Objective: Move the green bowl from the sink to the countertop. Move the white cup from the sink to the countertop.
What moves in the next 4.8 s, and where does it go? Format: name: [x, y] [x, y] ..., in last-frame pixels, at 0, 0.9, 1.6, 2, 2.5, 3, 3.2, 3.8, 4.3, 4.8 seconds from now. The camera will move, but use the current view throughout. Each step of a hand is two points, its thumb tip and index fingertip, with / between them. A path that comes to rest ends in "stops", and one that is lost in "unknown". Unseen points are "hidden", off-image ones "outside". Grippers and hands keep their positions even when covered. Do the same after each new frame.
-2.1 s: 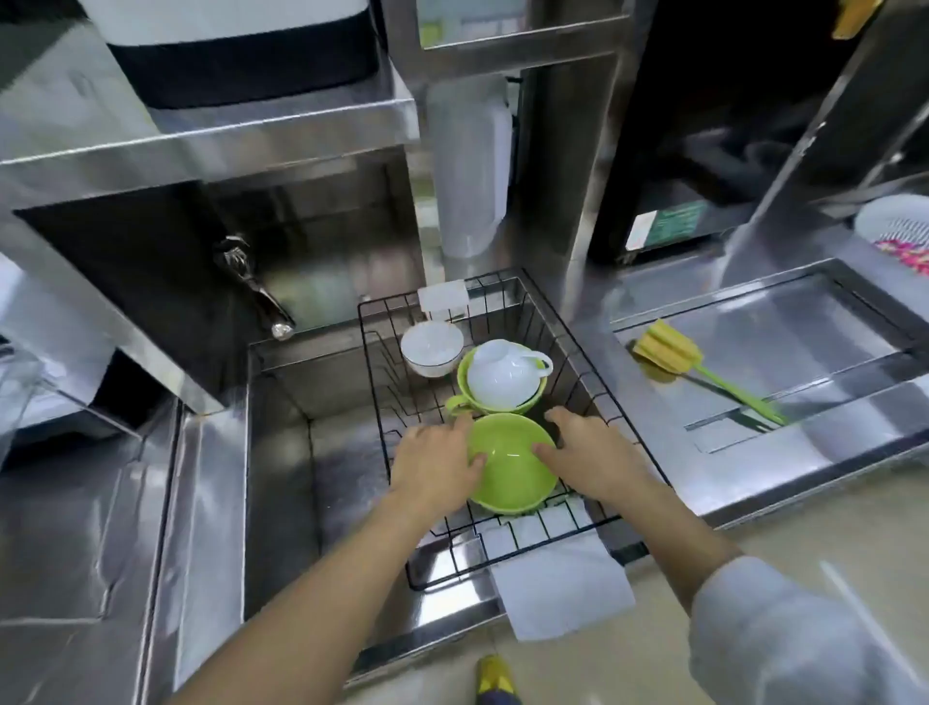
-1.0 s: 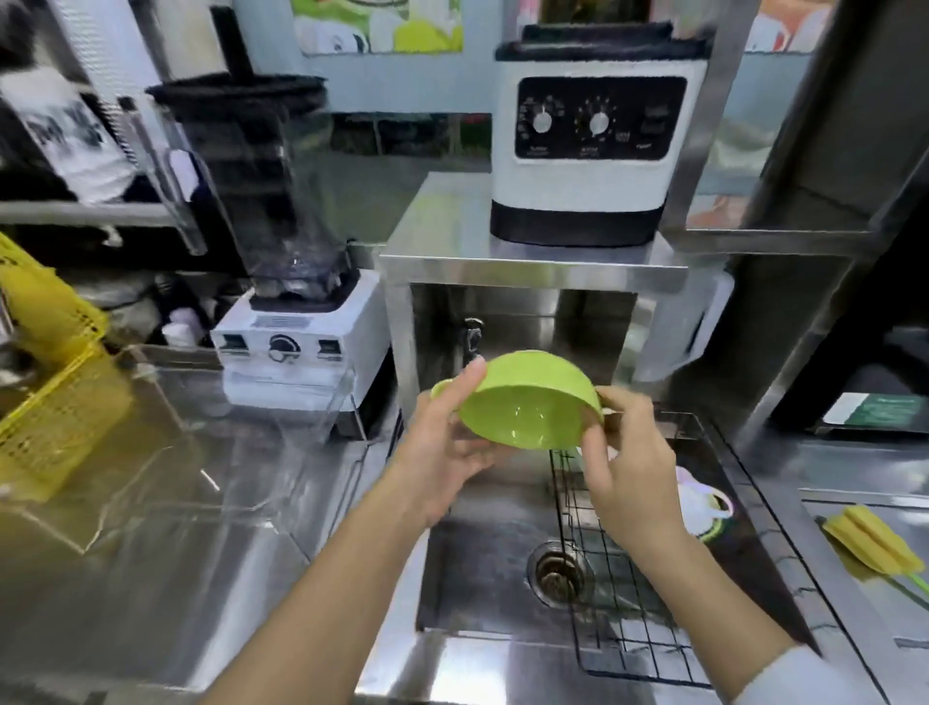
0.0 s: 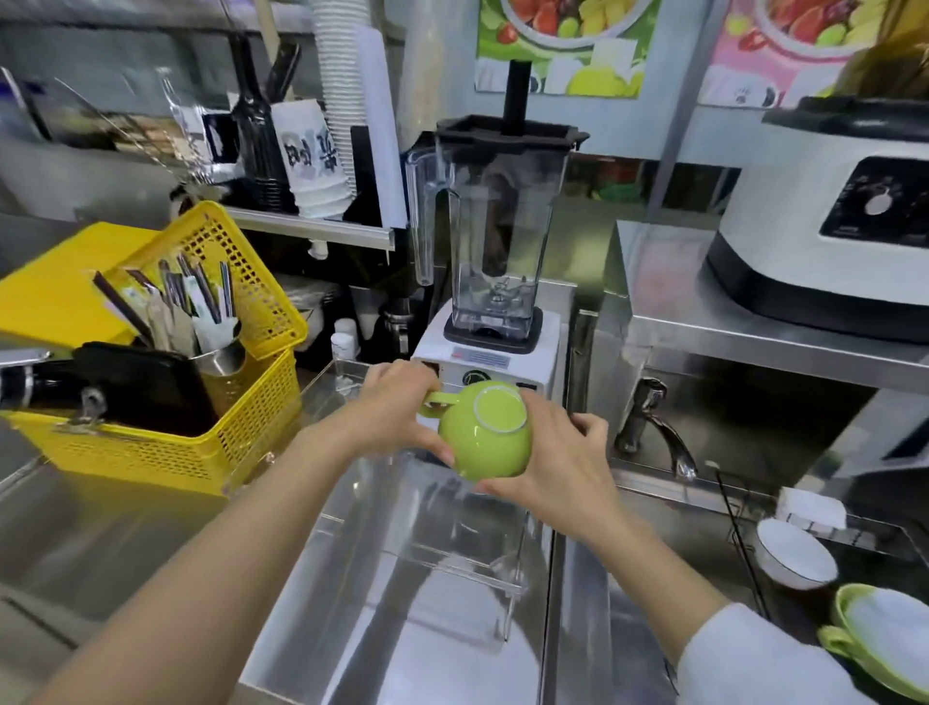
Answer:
green bowl-shaped cup with handle: [486, 430] [488, 450] stops
plain white cup: [891, 631] [891, 631] [898, 635] [886, 638] [889, 612] [854, 510] [706, 454] [349, 407] [320, 454] [311, 456]
left hand: [462, 461]/[438, 400] [711, 495]/[709, 420] [926, 674]/[898, 581] outside/[892, 584] outside/[900, 562] [921, 578]/[899, 465] [744, 510]/[728, 397] [357, 442]/[353, 360] [323, 474]/[333, 407] [496, 450]/[495, 381]
right hand: [465, 488]/[509, 387] [693, 495]/[719, 408] [928, 658]/outside [915, 666]/[920, 604] [911, 657]/[906, 585] [862, 575]/[896, 483] [710, 522]/[752, 420] [364, 431]/[367, 379] [338, 456]/[337, 424] [484, 434]/[491, 368]

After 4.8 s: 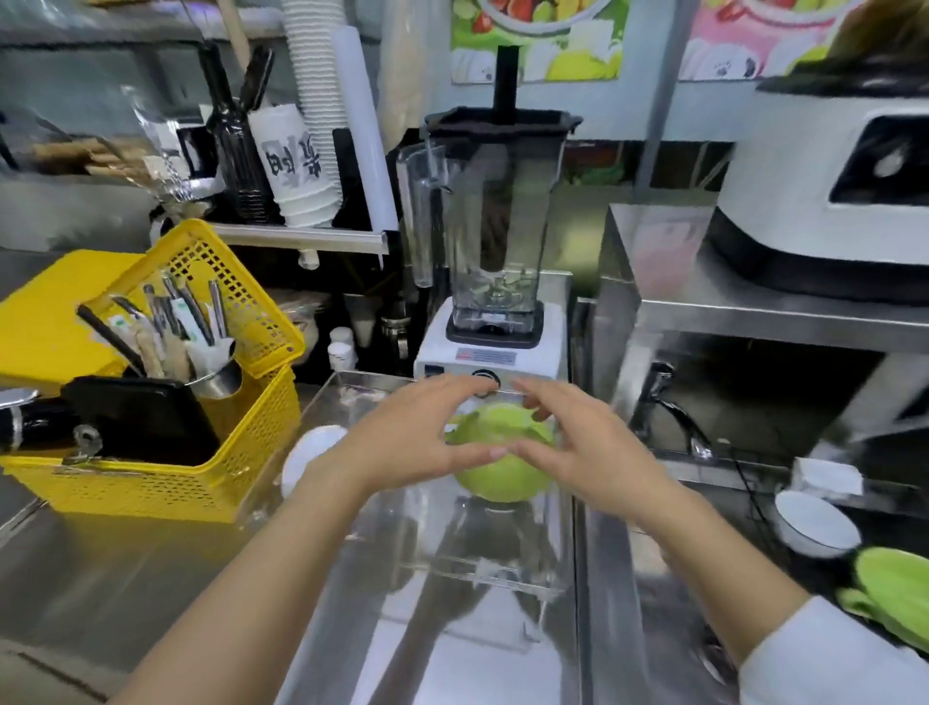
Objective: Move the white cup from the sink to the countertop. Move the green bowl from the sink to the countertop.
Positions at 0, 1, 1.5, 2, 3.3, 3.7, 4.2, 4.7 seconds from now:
green bowl-shaped cup with handle: [894, 592] [925, 599] outside [916, 447] [379, 387] [378, 403] [385, 417] [384, 416]
left hand: [517, 452]/[506, 379] [913, 612]/[868, 602] [907, 575]/[897, 547] outside/[896, 407] [377, 425]/[367, 342] [378, 441]/[368, 366] [383, 446]/[374, 383] [566, 388]/[551, 340]
right hand: [501, 436]/[501, 367] outside outside [905, 465]/outside [376, 427]/[373, 351] [379, 447]/[376, 371] [387, 461]/[382, 369] [555, 411]/[563, 347]

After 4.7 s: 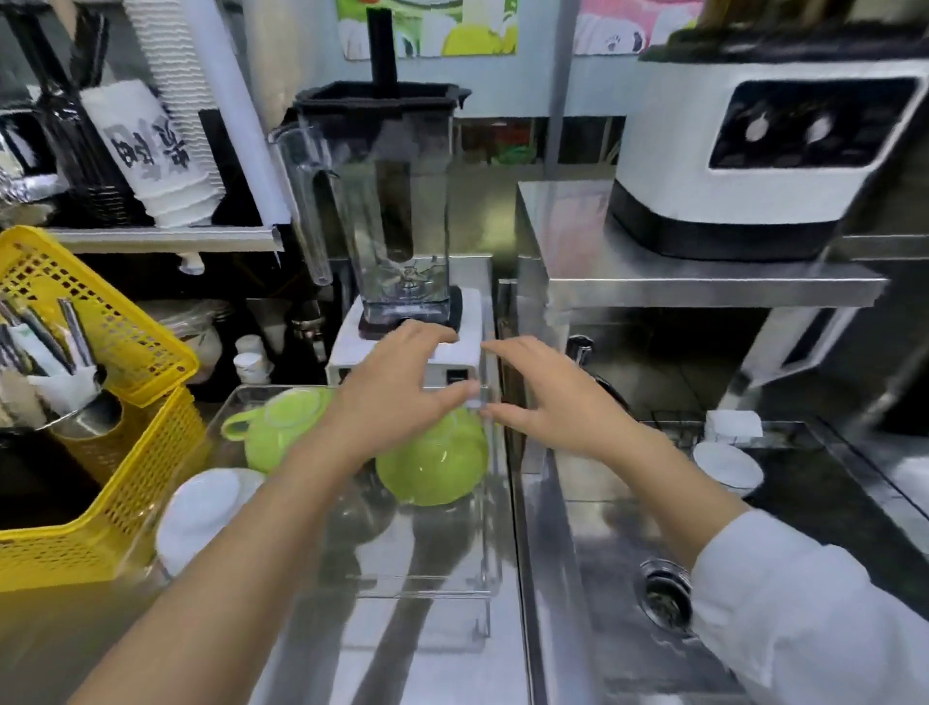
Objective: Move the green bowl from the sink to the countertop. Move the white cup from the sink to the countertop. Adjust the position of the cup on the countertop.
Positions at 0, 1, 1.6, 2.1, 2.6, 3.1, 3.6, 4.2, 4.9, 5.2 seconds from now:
green bowl-shaped cup with handle: [433, 456] [433, 456] [433, 456] [433, 456] [433, 456] [433, 456] [433, 456] [433, 456] [432, 438] [431, 429]
white cup with gold handle and logo: [727, 468] [720, 467] [791, 457] [700, 415] [440, 468] [385, 533] [391, 526] [393, 534] stops
left hand: [483, 379]/[465, 330] [722, 476]/[695, 476] [784, 461]/[795, 428] [727, 418]/[701, 424] [459, 504]/[431, 426] [392, 575]/[365, 493] [401, 575]/[370, 486] [401, 495]/[380, 433] [372, 420]/[398, 398] [387, 429]/[383, 396]
right hand: [476, 404]/[479, 336] [748, 467]/[746, 463] [802, 427]/[768, 434] [748, 410]/[681, 396] [479, 501]/[457, 427] [415, 567]/[385, 499] [415, 553]/[408, 479] [457, 492]/[459, 454] [433, 465]/[451, 383] [444, 450]/[452, 382]

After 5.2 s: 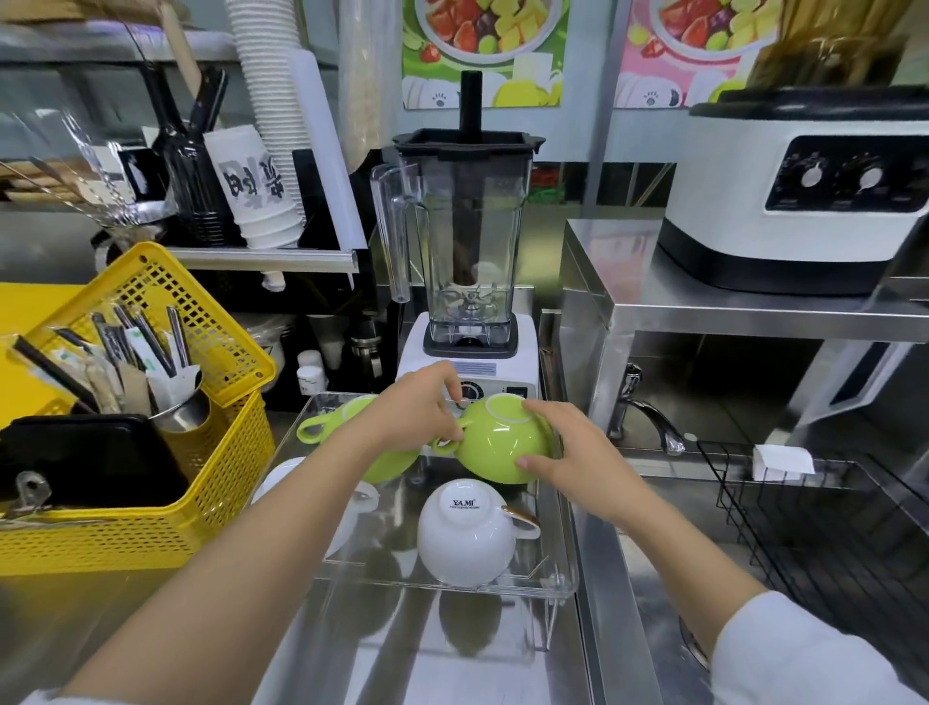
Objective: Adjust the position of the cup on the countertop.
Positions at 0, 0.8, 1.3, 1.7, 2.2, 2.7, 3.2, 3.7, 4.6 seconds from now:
green bowl-shaped cup with handle: [501, 438] [515, 415] [512, 424] [499, 435] [491, 446] [447, 445] stops
green bowl-shaped cup with handle: [366, 435] [366, 435] [366, 435] [366, 435] [366, 435] [366, 435] [369, 439] [368, 438] [361, 359]
left hand: [460, 436]/[459, 404] [490, 391]/[508, 383] [519, 464]/[505, 380] [518, 472]/[477, 395] [499, 478]/[475, 403] [397, 373]/[374, 365] [331, 403]/[313, 396] [314, 419]/[314, 408] [342, 303]/[362, 289]
right hand: [515, 457]/[520, 395] [521, 426]/[540, 445] [555, 429]/[553, 432] [536, 438]/[542, 439] [523, 454]/[534, 451] [498, 403]/[486, 381] [364, 463]/[374, 385] [372, 457]/[371, 392] [354, 348]/[363, 322]

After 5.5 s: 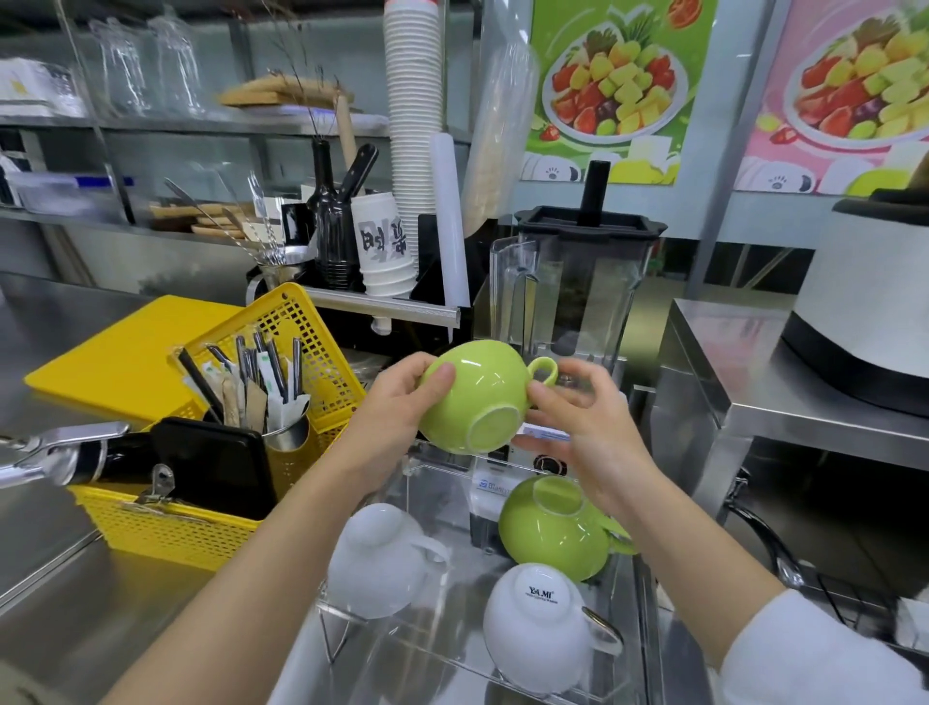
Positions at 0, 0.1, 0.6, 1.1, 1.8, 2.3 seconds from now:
green bowl-shaped cup with handle: [475, 397] [459, 393] [430, 448] [435, 472] [436, 491] [424, 491]
left hand: [457, 365]/[465, 387] [435, 349]/[448, 372] [455, 425]/[449, 392] [448, 480]/[447, 418] [445, 495]/[433, 439] [407, 525]/[408, 468]
right hand: [527, 386]/[541, 366] [509, 407]/[521, 363] [467, 464]/[500, 470] [465, 484]/[511, 484] [466, 491]/[505, 499] [440, 535]/[442, 537]

